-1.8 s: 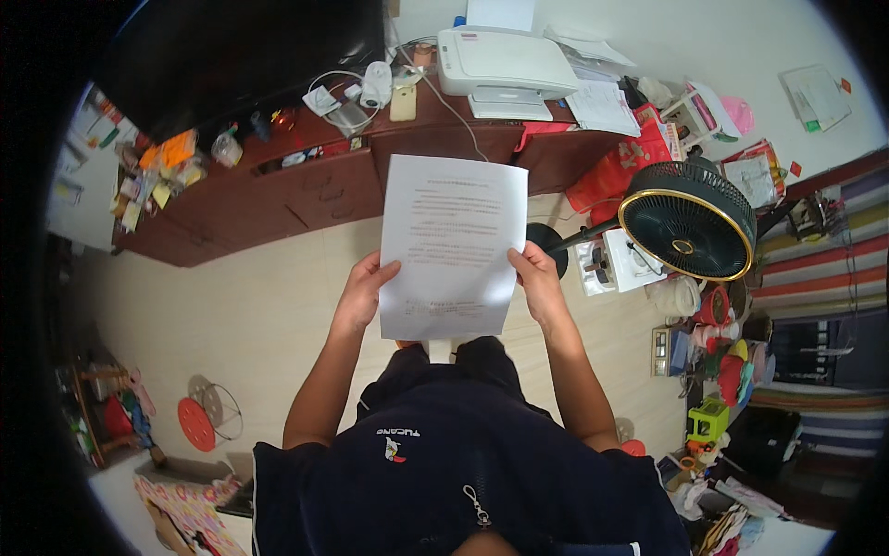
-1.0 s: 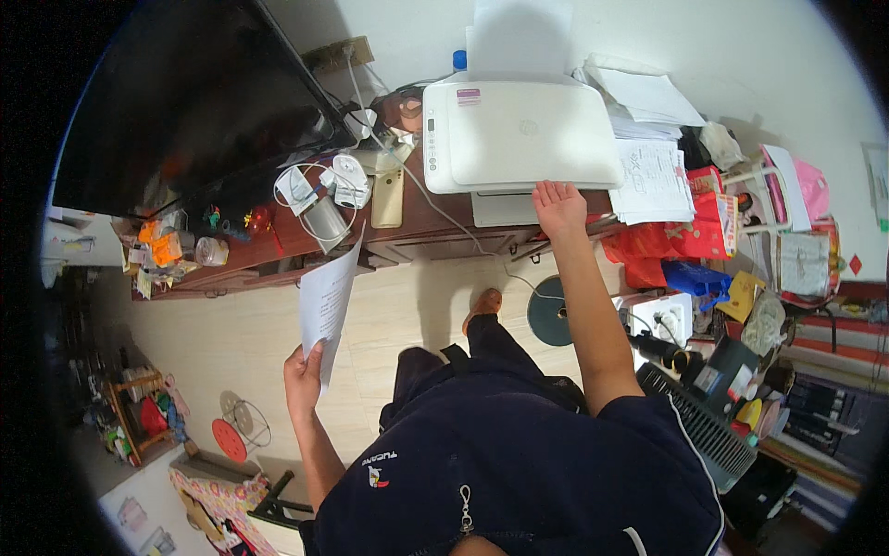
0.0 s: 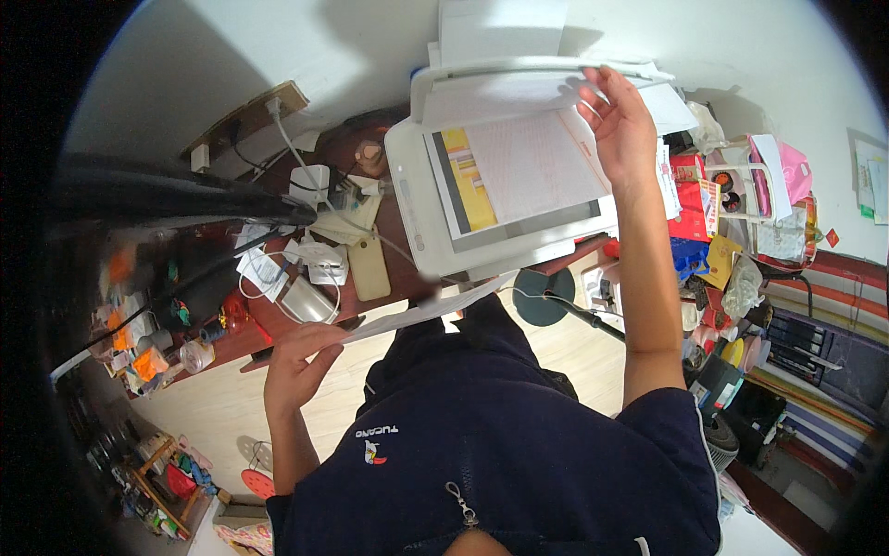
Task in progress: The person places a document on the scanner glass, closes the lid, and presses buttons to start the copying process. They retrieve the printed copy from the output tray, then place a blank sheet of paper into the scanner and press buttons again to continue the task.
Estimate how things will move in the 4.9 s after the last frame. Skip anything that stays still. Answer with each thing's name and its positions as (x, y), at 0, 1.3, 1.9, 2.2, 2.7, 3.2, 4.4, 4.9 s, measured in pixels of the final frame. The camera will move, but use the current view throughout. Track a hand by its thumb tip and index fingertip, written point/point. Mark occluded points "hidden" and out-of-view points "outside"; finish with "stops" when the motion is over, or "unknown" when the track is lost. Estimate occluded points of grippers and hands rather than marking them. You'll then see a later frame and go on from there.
printed text document: (424, 311) (494, 291) (478, 300) (480, 298) (485, 295) (487, 295) (491, 290) (498, 298)
white scanner lid: (517, 86) (510, 58) stops
bunch of pink-tinted worksheets: (521, 170) (519, 177) (510, 167) (510, 167) (510, 167) (510, 167) (491, 161) (488, 203)
left hand: (339, 349)/(344, 338) (411, 333)/(418, 318) (395, 339)/(404, 325) unknown
right hand: (616, 80)/(602, 70) (562, 169)/(570, 172) (614, 82)/(617, 70) (609, 57)/(622, 53) (604, 57)/(619, 40) (603, 61)/(610, 39) (552, 100)/(559, 87) (542, 225)/(519, 168)

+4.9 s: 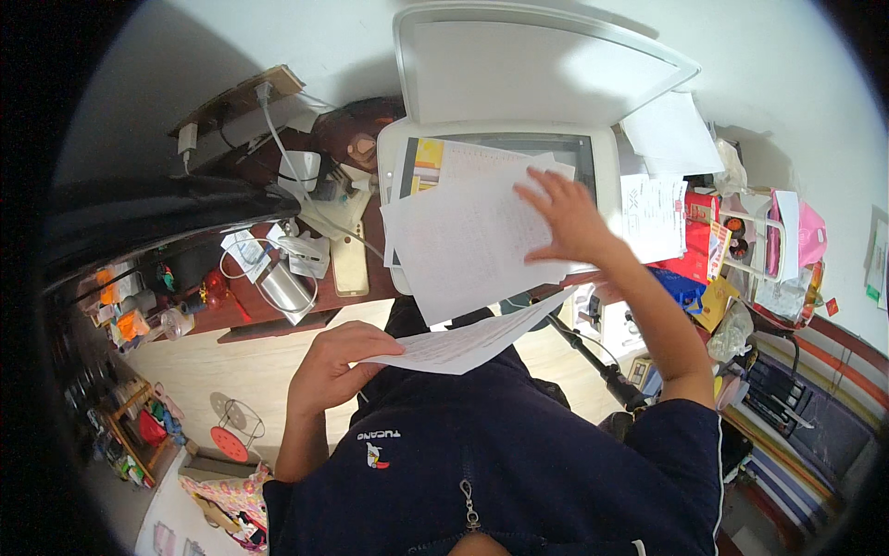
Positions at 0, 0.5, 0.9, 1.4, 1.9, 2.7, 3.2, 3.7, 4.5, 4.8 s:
printed text document: (465, 343) (462, 403) (465, 404) (443, 380) (474, 230) (517, 203) stops
bunch of pink-tinted worksheets: (479, 225) (480, 221) (491, 199) (688, 173) (743, 138) (681, 142) (678, 140) (675, 138) (677, 134) (689, 141)
left hand: (385, 365)/(400, 350) (368, 404)/(391, 388) (374, 402)/(397, 388) (374, 368)/(390, 342) (395, 301)/(419, 256) (511, 265)/(520, 234) (521, 265)/(526, 226) (523, 263)/(526, 226) unknown
right hand: (533, 256)/(520, 191) (528, 282)/(509, 240) (544, 246)/(533, 227) (771, 219)/(767, 189) (770, 190)/(771, 170) (712, 185)/(708, 172) (713, 182)/(710, 168) (712, 181)/(709, 166) (723, 177)/(721, 163) (740, 172)/(739, 159)

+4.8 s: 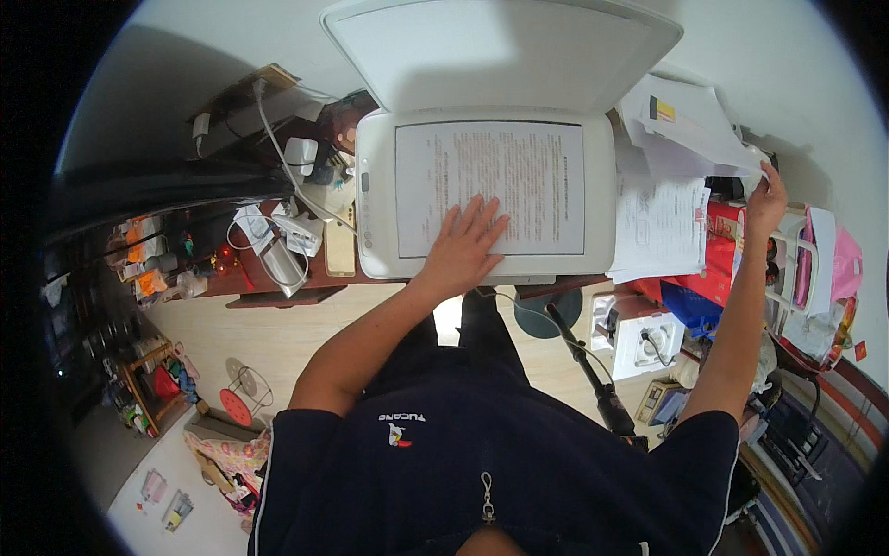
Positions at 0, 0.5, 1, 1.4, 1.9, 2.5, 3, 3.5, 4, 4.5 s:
bunch of pink-tinted worksheets: (699, 132) (756, 187) (725, 264) (616, 270) (573, 218) (571, 228) (453, 275) (379, 258) stops
blank white paper sheets: (697, 100) (697, 100) (697, 100) (697, 100) (697, 100) (697, 100) (697, 100) (697, 100) (696, 122) (705, 113)
right hand: (765, 177)/(765, 161) (817, 198)/(818, 165) (809, 205)/(801, 174) (663, 264)/(661, 257) (662, 253)/(672, 223) (599, 280)/(595, 268) (723, 184)/(707, 171) (696, 150)/(689, 147) (635, 147)/(644, 144) (700, 131)/(697, 132)

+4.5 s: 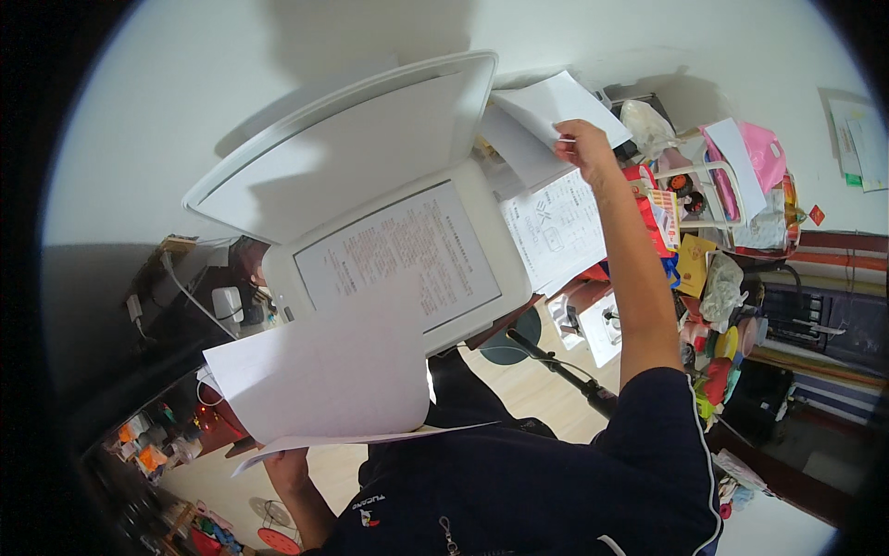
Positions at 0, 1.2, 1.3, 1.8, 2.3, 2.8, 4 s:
white scanner lid: (347, 150) (347, 150) (347, 150) (347, 150) (347, 150) (344, 158) (402, 272)
bunch of pink-tinted worksheets: (326, 378) (348, 390) (347, 390) (343, 391) (364, 418) (462, 464) (468, 469)
blank white paper sheets: (556, 110) (543, 113) (545, 115) (531, 127) stops
left hand: (301, 431)/(280, 410) (306, 430)/(287, 408) (307, 432)/(288, 409) (303, 431)/(285, 414) (318, 455)/(299, 429) (373, 503)/(382, 486) (386, 501)/(395, 489)
right hand: (561, 125)/(558, 127) (601, 106)/(602, 108) (604, 107)/(604, 109) (564, 162)/(570, 163) (595, 163)/(598, 165) (397, 123)/(384, 74) (458, 323)/(447, 300)

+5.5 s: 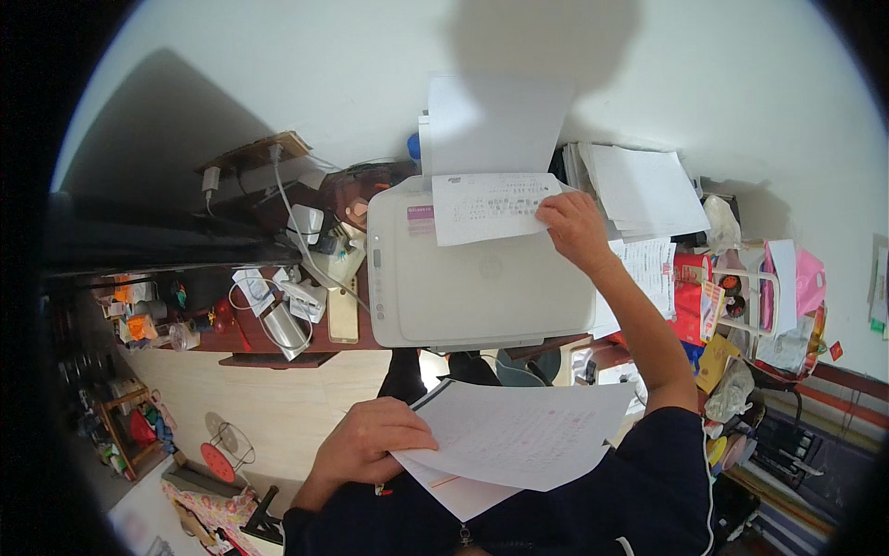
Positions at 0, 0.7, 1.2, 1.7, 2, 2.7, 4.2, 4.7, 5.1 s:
bunch of pink-tinted worksheets: (511, 438) (509, 459) (400, 479) (395, 350) (408, 340) (437, 367) (451, 375) (653, 318) (631, 283)
white sheet with faint print: (493, 206) (503, 179) (493, 134) stops
left hand: (415, 458)/(432, 445) (415, 466)/(432, 455) (365, 448)/(376, 440) (369, 308)/(385, 288) (369, 290)/(372, 231) (393, 312)/(400, 249) (438, 235)/(462, 208) (460, 271)/(477, 260) (408, 306)/(416, 297)
right hand: (553, 222)/(544, 215) (619, 174)/(624, 165) (499, 323)/(501, 315) (476, 349)/(470, 331) (479, 353)/(481, 335) (490, 354)/(496, 331) (485, 363)/(482, 346) (650, 344)/(648, 331) (630, 307)/(623, 311)

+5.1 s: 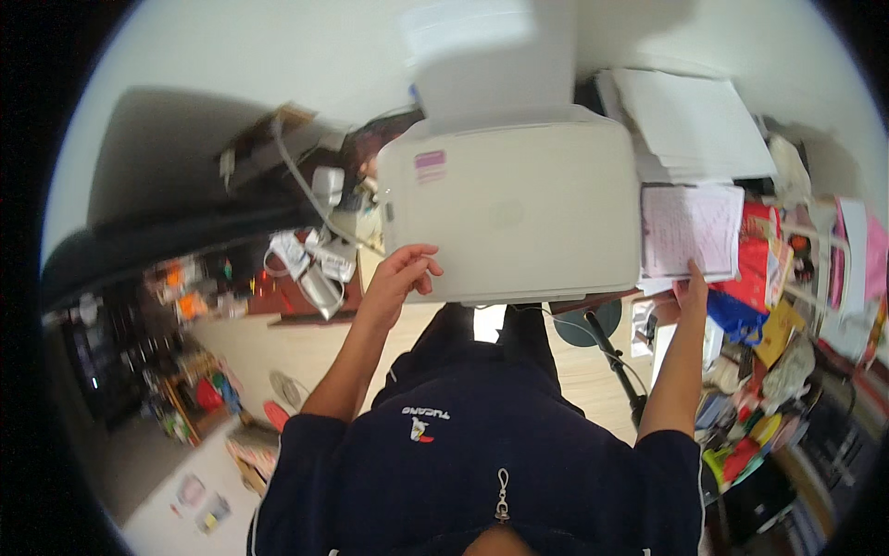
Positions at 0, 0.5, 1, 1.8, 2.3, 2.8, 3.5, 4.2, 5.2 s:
left hand: (425, 261)/(436, 250) (400, 320)/(405, 282) (404, 307)/(409, 272) (414, 319)/(407, 272) (375, 338)/(374, 336) unknown
right hand: (692, 259)/(684, 263) (633, 327)/(630, 333) (606, 305)/(607, 304) (586, 317)/(587, 312) (554, 324)/(554, 323) (518, 312)/(519, 312) (521, 317)/(522, 317) stops

